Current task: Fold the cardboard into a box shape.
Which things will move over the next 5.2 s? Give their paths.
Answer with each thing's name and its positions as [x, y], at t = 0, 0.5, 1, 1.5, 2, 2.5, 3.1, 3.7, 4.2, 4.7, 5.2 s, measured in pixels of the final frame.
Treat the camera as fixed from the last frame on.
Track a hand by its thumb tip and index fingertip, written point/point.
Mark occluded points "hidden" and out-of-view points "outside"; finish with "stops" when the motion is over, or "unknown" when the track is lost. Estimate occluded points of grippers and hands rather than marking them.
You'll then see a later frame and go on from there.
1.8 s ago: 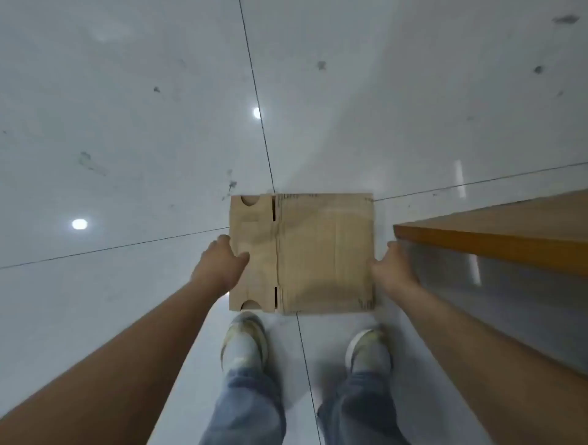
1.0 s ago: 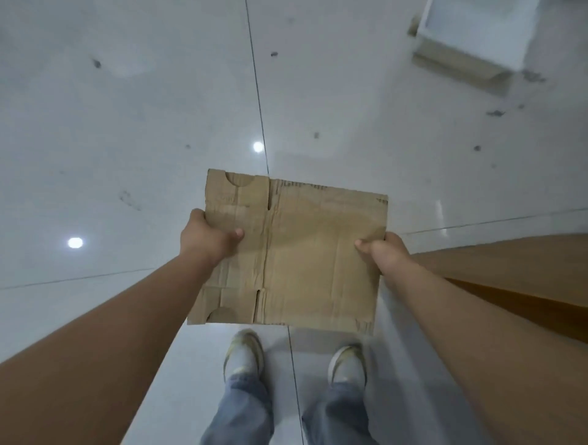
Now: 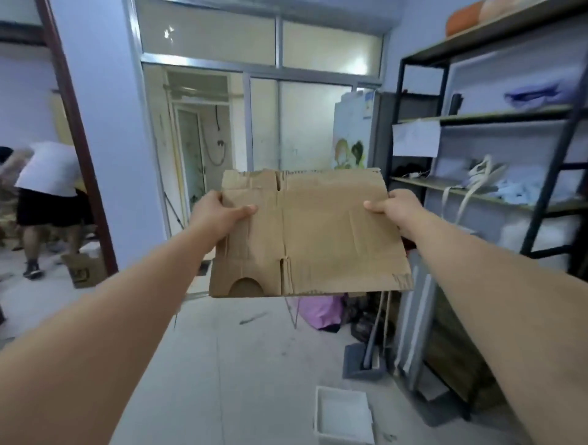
brown cardboard box: [308, 233] [380, 181] [472, 281] hidden hidden hidden hidden hidden hidden hidden hidden
left hand: [258, 199]/[233, 193] [315, 142]/[288, 138] [397, 224]/[374, 229] outside unknown
right hand: [362, 202]/[372, 201] [469, 140]/[483, 142] outside unknown

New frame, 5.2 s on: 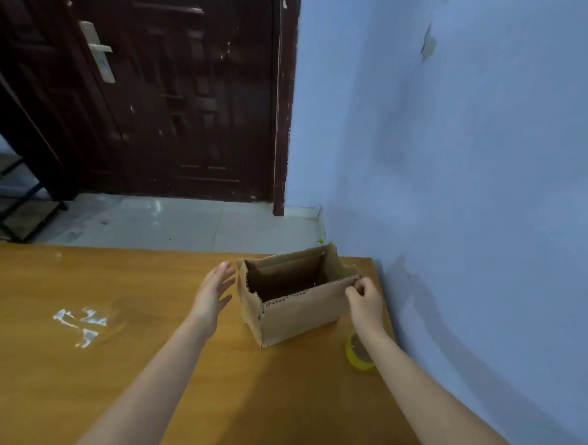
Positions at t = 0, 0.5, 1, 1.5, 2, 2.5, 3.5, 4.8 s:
brown cardboard box: [296, 295] [298, 297] [292, 321] [273, 358] [253, 370] [277, 371] [262, 381] [263, 404]
left hand: [225, 264]/[232, 263] [264, 281]/[246, 263] [252, 298]/[233, 274] [247, 330]/[220, 296] [221, 355]/[210, 311] [240, 346]/[235, 323] [218, 347]/[216, 330] [228, 348]/[237, 378]
right hand: [349, 290]/[356, 295] [331, 270]/[336, 264] [331, 308]/[326, 302] [303, 336]/[321, 318] [301, 339]/[306, 333] [324, 350]/[329, 339] [310, 352]/[317, 344] [309, 368]/[309, 370]

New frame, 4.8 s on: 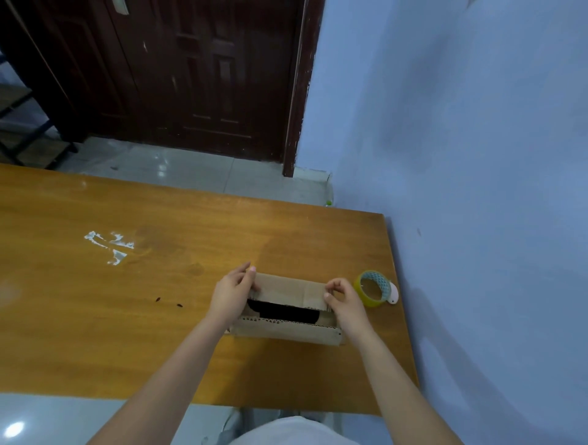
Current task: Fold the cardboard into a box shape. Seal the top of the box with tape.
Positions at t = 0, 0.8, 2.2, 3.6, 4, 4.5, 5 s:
yellow tape roll: [372, 288] [372, 288] [378, 282] [414, 273] [419, 274] [428, 272] [431, 269]
small pink oval cutter: [392, 293] [392, 293] [357, 297] [356, 298] [358, 289] [361, 278] [355, 273]
left hand: [255, 266]/[262, 292] [297, 298]/[288, 275] [285, 281]/[284, 269] [369, 284]/[379, 264] [368, 274]/[375, 266] [372, 266]/[372, 269] [365, 261]/[361, 265]
right hand: [325, 292]/[326, 293] [354, 285]/[353, 280] [383, 271]/[382, 272] [433, 265]/[430, 273] [434, 268]/[439, 274] [448, 267]/[443, 275] [453, 265]/[444, 273]

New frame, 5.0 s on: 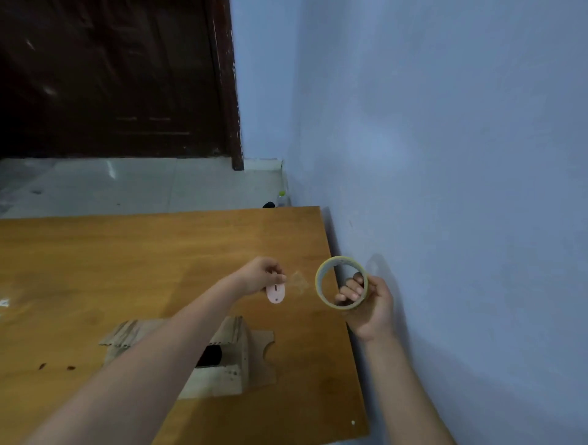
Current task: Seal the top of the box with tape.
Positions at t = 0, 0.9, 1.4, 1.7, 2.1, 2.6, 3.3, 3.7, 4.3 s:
yellow tape roll: [342, 284] [313, 280] [248, 282] [224, 295] [210, 294] [179, 272] [212, 282] [211, 286] [273, 329]
small pink oval cutter: [276, 290] [256, 295] [249, 299] stops
left hand: [285, 275]/[282, 279] [268, 259]/[266, 276] [222, 245]/[237, 264] [140, 256]/[159, 254] [165, 272]/[170, 277] [175, 273]/[209, 296] [146, 268]/[160, 261] [128, 266]/[124, 260] [83, 319]/[74, 303]
right hand: [364, 276]/[361, 282] [328, 264]/[313, 264] [267, 255]/[247, 261] [244, 265]/[226, 274] [227, 267]/[210, 276] [201, 237]/[195, 255] [230, 261]/[207, 263] [223, 259]/[204, 281] [253, 307]/[293, 314]

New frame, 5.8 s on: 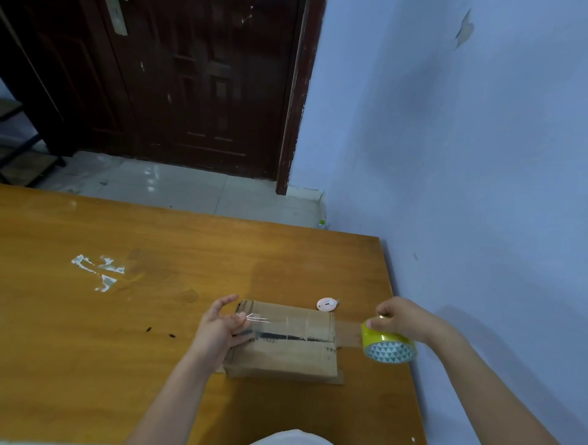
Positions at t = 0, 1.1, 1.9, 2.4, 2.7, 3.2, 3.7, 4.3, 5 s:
brown cardboard box: [283, 341] [279, 343] [279, 341] [279, 341] [279, 341] [273, 345] [258, 342] [218, 329] [216, 319]
yellow tape roll: [388, 340] [357, 352] [353, 353] [353, 355] [352, 356] [346, 367] [315, 387] [258, 388] [257, 376]
left hand: [246, 319]/[241, 298] [226, 316]/[229, 304] [222, 309]/[216, 297] [222, 315]/[215, 304] [225, 316]/[220, 303] [229, 315]/[227, 315] [223, 301]/[224, 315] [214, 308]/[209, 289] [238, 305]/[219, 277]
right hand: [364, 324]/[391, 326] [335, 326]/[356, 343] [334, 328]/[352, 347] [333, 330]/[348, 349] [334, 331]/[350, 350] [331, 340]/[347, 361] [309, 355]/[319, 380] [259, 350]/[259, 375] [255, 364]/[252, 372]

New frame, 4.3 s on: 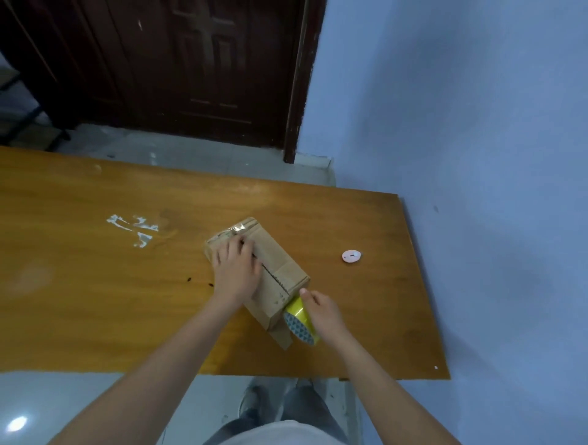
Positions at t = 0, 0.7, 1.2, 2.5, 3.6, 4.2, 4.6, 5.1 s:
brown cardboard box: [258, 273] [255, 266] [255, 259] [256, 256] [257, 248] [256, 247] [258, 250] [261, 250]
yellow tape roll: [301, 320] [300, 310] [300, 299] [296, 310] [314, 301] [309, 300] [309, 306] [316, 306]
left hand: [255, 254]/[247, 237] [276, 251]/[255, 227] [262, 240]/[254, 221] [282, 289]/[282, 265] [298, 269]/[295, 251] [288, 272]/[293, 251] [282, 289]/[292, 258] [313, 305]/[289, 263]
right hand: [300, 289]/[301, 310] [298, 300]/[295, 307] [298, 286]/[297, 297] [285, 292]/[287, 296] [320, 292]/[325, 303] [314, 288]/[317, 298] [314, 293]/[314, 301] [312, 300]/[320, 309]

